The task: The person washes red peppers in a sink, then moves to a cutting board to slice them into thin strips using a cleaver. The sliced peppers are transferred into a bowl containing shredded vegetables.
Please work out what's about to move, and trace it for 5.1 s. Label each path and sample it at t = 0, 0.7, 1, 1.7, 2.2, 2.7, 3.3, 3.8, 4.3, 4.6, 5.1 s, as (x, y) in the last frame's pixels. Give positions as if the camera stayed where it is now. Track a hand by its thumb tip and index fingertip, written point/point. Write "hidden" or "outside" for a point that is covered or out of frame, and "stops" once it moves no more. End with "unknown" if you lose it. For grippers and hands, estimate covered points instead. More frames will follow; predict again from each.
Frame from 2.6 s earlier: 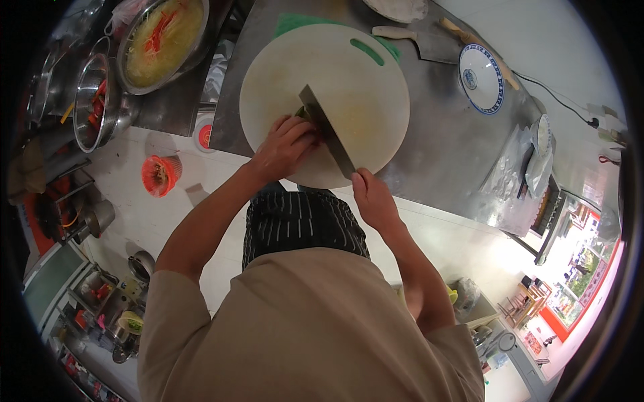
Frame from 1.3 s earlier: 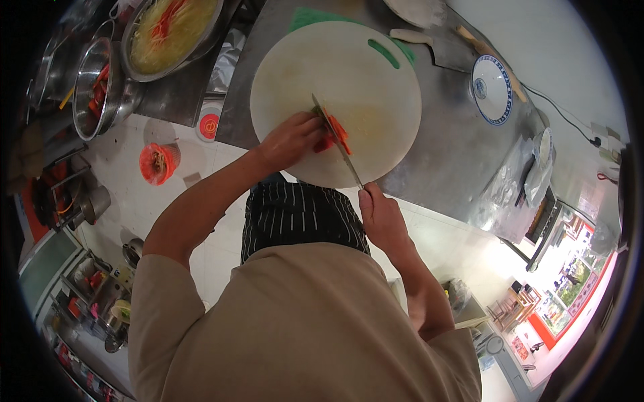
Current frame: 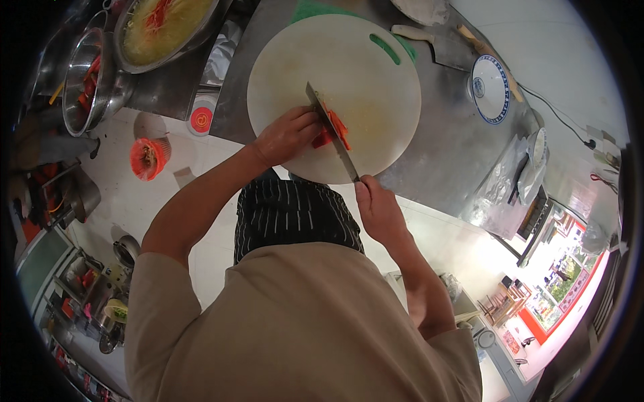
cleaver with dark handle: (335, 137) (332, 135) (327, 126) (326, 137) (327, 139) (316, 124) (324, 132) (322, 136) (310, 122) (310, 120) (315, 132)
left hand: (310, 137)/(323, 127) (309, 138)/(320, 130) (309, 138)/(321, 132) (304, 141)/(317, 137) (305, 143)/(320, 139) (305, 145)/(317, 141) (298, 146)/(312, 138) (297, 144)/(310, 137) (293, 144)/(307, 135) stops
right hand: (354, 180)/(355, 180) (346, 181)/(350, 179) (343, 177)/(346, 173) (346, 189)/(351, 188) (341, 183)/(345, 182) (336, 176)/(339, 175) (342, 185)/(345, 182) (330, 184)/(335, 181) (328, 177)/(332, 175) stops

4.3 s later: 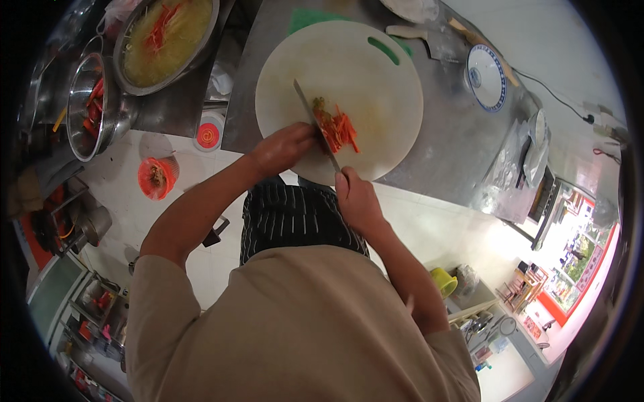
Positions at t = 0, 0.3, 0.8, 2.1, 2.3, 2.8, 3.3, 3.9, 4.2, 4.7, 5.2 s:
cleaver with dark handle: (319, 129) (319, 127) (325, 138) (340, 176) (363, 178) (369, 155) (345, 137) (248, 39) (349, 110) (393, 151) (401, 111)
sliced red pepper strips: (337, 130) (338, 130) (341, 131) (337, 128) (328, 126) (333, 131) (342, 116) (172, 30) (193, 28) hidden hidden
left hand: (304, 151)/(317, 141) (303, 149)/(317, 140) (303, 148)/(315, 139) (341, 123)/(337, 103) (317, 101)/(312, 84) (344, 142)/(330, 103) (351, 118)/(348, 95) (164, 22)/(163, 9) (200, 44)/(189, 16) (193, 35)/(190, 14) (160, 16)/(155, 12)
right hand: (341, 180)/(345, 178) (339, 178)/(343, 178) (340, 179)/(342, 181) (361, 210)/(378, 206) (381, 210)/(386, 215) (373, 191)/(371, 204) (328, 180)/(328, 193) (249, 94)/(254, 114) (334, 156)/(332, 172) (369, 186)/(361, 198) (395, 151)/(400, 153)

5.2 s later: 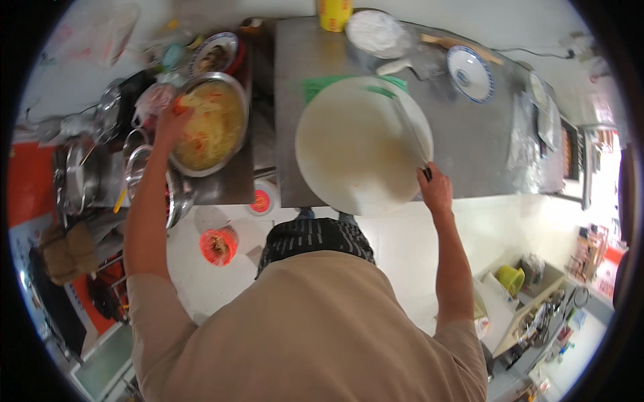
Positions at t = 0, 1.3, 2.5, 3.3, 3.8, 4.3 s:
cleaver with dark handle: (413, 136) (410, 168) (398, 164) (397, 166) (407, 167) (418, 173)
left hand: (194, 110)/(186, 106) (211, 125)/(202, 115) (197, 102)/(197, 99) (223, 147)/(234, 113) (226, 141)/(225, 124) (188, 114)/(190, 104)
right hand: (419, 171)/(424, 170) (410, 207)/(416, 208) (398, 203)/(404, 205) (399, 205)/(405, 208) (401, 204)/(402, 213) (406, 210)/(405, 214)

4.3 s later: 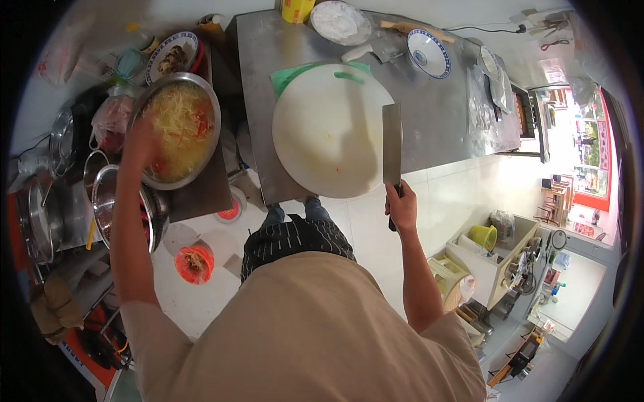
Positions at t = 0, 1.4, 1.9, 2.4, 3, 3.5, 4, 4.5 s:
cleaver with dark handle: (392, 149) (383, 145) (339, 150) (192, 283) (173, 303) (272, 226) (339, 194) (380, 142)
left hand: (151, 123)/(152, 112) (349, 154)/(327, 127) (341, 148)/(316, 131) (184, 287)/(172, 284) (159, 302)/(160, 298) (139, 278)/(133, 274) (147, 204)/(149, 193) (287, 165)/(286, 152)
right hand: (387, 185)/(386, 190) (385, 173)/(388, 186) (343, 194)/(351, 208) (210, 288)/(224, 294) (180, 296)/(199, 304) (303, 252)/(318, 253) (357, 225)/(361, 238) (394, 173)/(389, 175)

